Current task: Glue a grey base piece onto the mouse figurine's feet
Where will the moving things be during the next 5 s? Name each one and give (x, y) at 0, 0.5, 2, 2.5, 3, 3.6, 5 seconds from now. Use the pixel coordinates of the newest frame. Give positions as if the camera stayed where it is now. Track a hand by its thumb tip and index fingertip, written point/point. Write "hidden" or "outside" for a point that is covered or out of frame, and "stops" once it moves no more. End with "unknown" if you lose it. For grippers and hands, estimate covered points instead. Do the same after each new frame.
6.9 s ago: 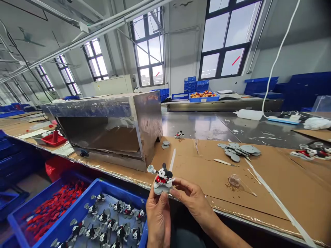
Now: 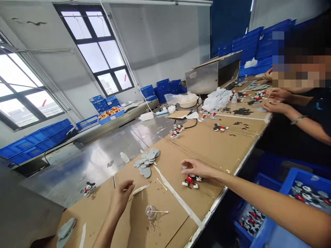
grey heart-shaped base piece: (146, 172) hidden outside hidden hidden outside outside
small translucent glue bottle: (125, 157) (125, 157) (125, 157) (123, 157) (127, 173) (139, 213) (142, 209)
right hand: (182, 172)/(182, 166) (175, 191)/(173, 193) (169, 204)/(166, 203) unknown

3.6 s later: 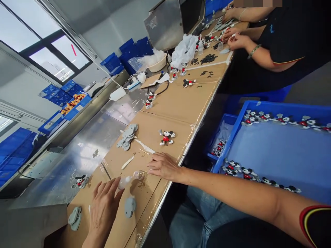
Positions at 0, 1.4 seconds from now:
right hand: (148, 174)/(147, 167) (151, 164)/(150, 167)

